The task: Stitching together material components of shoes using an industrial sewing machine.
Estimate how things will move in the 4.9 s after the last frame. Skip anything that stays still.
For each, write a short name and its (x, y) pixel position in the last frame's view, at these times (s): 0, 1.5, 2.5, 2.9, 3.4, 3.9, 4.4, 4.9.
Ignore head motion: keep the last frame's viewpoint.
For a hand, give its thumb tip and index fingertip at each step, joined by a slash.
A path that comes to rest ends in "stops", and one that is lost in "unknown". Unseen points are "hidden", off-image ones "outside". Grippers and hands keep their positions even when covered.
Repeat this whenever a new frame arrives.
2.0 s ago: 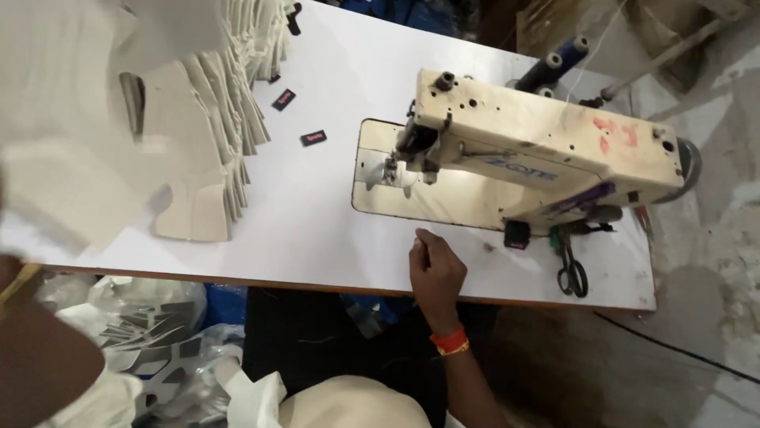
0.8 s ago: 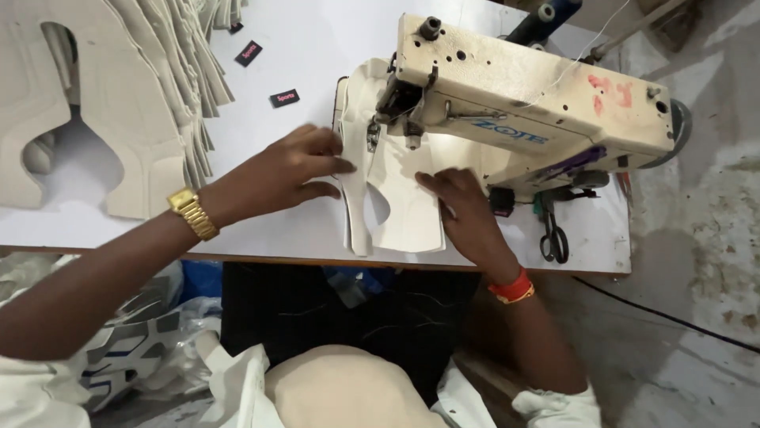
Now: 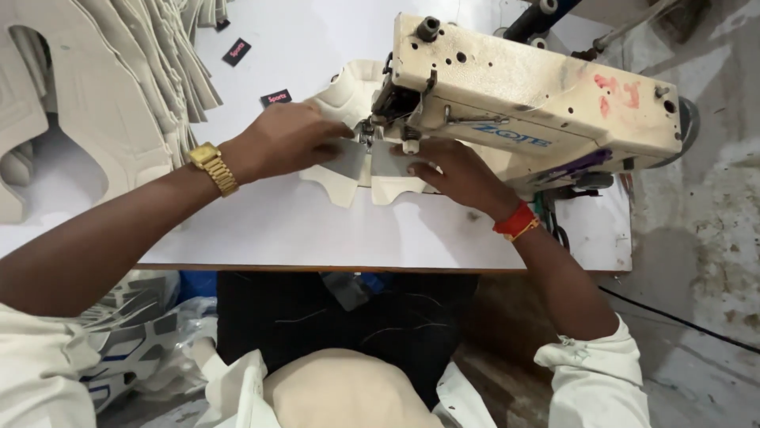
cream shoe upper: (362, 131) (349, 131) (346, 126) (347, 122) (328, 119) (335, 97) (305, 90) (305, 90)
cream shoe upper: (69, 95) (69, 95) (69, 95) (69, 95) (69, 95) (69, 95) (69, 95) outside
left hand: (332, 158)/(345, 136) (330, 150)/(343, 147) (331, 138)/(344, 134) (333, 136)/(342, 126) (330, 144)/(343, 99) (332, 125)/(340, 77) (242, 89)/(246, 76) outside
right hand: (411, 172)/(396, 147) (413, 167)/(377, 156) (403, 151)/(378, 140) (408, 145)/(409, 138) (368, 154)/(390, 129) (383, 137)/(387, 128) (409, 166)/(432, 131) (399, 197)/(424, 156)

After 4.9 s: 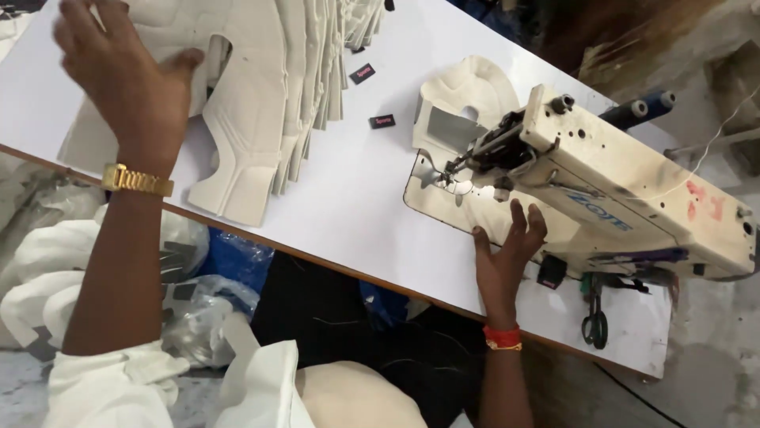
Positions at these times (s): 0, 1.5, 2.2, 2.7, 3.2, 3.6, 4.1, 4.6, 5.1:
cream shoe upper: (208, 89) (466, 200) (449, 180) (448, 171) (445, 170) (447, 166) (446, 168) (449, 163) (451, 148)
left hand: (192, 52)/(113, 5) (415, 184)/(437, 194) (422, 188)/(441, 171) (413, 182)/(429, 183) (415, 179)/(434, 180) (418, 171)/(433, 173) (419, 174)/(435, 171) (416, 169)/(429, 167) (417, 178)/(448, 140)
right hand: (474, 231)/(512, 203) (517, 257)/(507, 232) (489, 225)/(488, 204) (487, 221)/(464, 202) (482, 217)/(458, 196) (482, 210)/(458, 186) (479, 202)/(459, 185) (478, 204)/(457, 182) (450, 189)/(478, 168)

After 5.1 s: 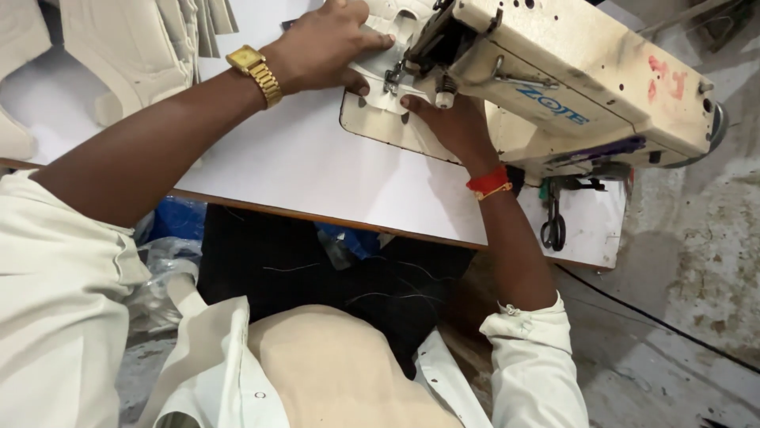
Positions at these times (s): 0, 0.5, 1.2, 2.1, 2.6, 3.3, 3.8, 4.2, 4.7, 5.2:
cream shoe upper: (392, 48) (384, 38) outside stops
cream shoe upper: (95, 42) (95, 42) (52, 26) outside (393, 121) (389, 90) (387, 82) (384, 76) (385, 71) (386, 63)
left hand: (361, 93)/(390, 40) (359, 81)/(380, 28) outside unknown
right hand: (400, 101)/(430, 74) (409, 101)/(419, 85) (418, 146)/(463, 100) (468, 112)/(502, 91) (444, 180)/(432, 147) (431, 139)/(429, 115) (426, 137)/(407, 115) (429, 131)/(405, 112) (430, 114)/(408, 98) (420, 111)/(429, 107)

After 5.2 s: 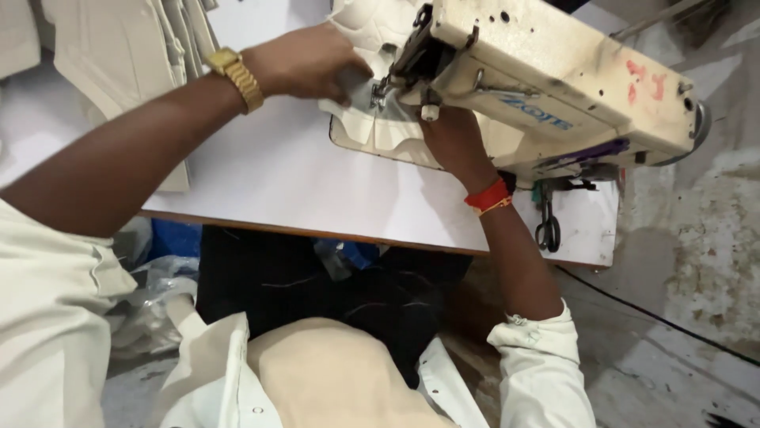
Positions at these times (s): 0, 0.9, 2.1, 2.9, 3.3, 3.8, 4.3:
cream shoe upper: (380, 71) (384, 44) (385, 8) stops
cream shoe upper: (83, 53) (83, 53) outside (376, 107) (403, 143) (378, 109) (376, 110)
left hand: (346, 103)/(366, 76) (351, 93)/(369, 41) outside (354, 78)/(360, 24) (356, 193)/(364, 177) (343, 134)/(362, 111) (343, 130)/(358, 127)
right hand: (417, 116)/(425, 111) (396, 110)/(410, 99) (424, 176)/(452, 139) (442, 169)/(452, 132) (430, 203)/(418, 180) (431, 157)/(426, 134) (421, 158)/(404, 143)

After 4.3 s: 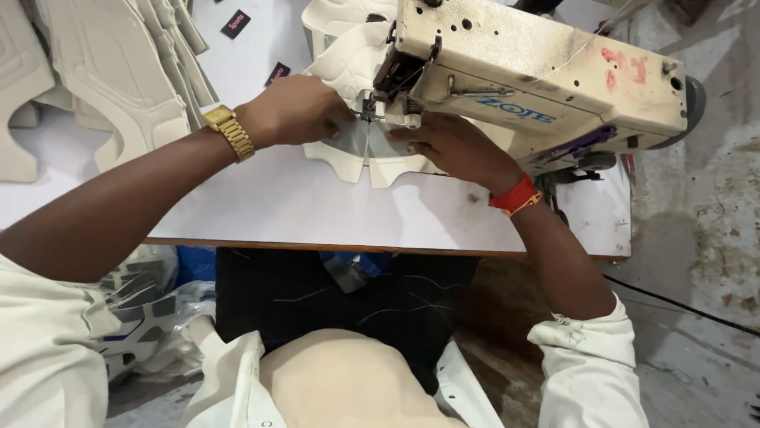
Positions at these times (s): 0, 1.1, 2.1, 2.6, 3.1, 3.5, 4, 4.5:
cream shoe upper: (362, 107) (357, 102) (358, 80) (353, 68) (355, 48) (346, 20) stops
cream shoe upper: (77, 77) (77, 77) (77, 77) (77, 77) (77, 77) (77, 77) outside outside
left hand: (331, 130)/(346, 126) (327, 121)/(347, 113) (338, 123)/(350, 77) (336, 106)/(350, 56) (334, 102)/(349, 55) (81, 26)/outside outside outside
right hand: (411, 150)/(393, 136) (413, 140)/(384, 128) (391, 122)/(396, 105) (376, 126)/(397, 102) (386, 123)/(401, 106) (403, 158)/(434, 113) (405, 148)/(435, 101) (443, 116)/(473, 93)

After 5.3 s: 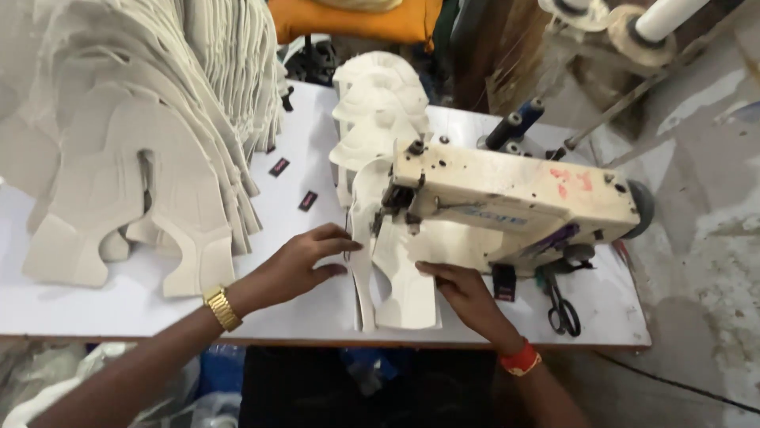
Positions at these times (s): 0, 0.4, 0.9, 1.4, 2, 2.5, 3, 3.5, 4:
cream shoe upper: (392, 247) (380, 255) (373, 235) (372, 231) (370, 233) (370, 231) (371, 223) (370, 217) (373, 204)
left hand: (339, 263)/(357, 245) (358, 314)/(360, 301) (348, 258)/(363, 246) (350, 258)/(361, 249) (348, 257)/(362, 247) (347, 253)/(362, 246) (348, 245)/(362, 237) (346, 239)/(360, 231) (351, 252)/(363, 212)
right hand: (439, 285)/(420, 265) (400, 302)/(394, 287) (416, 267)/(398, 252) (413, 264)/(391, 253) (408, 263)/(385, 254) (411, 259)/(383, 251) (414, 251)/(381, 242) (414, 246)/(381, 237) (382, 252)/(394, 221)

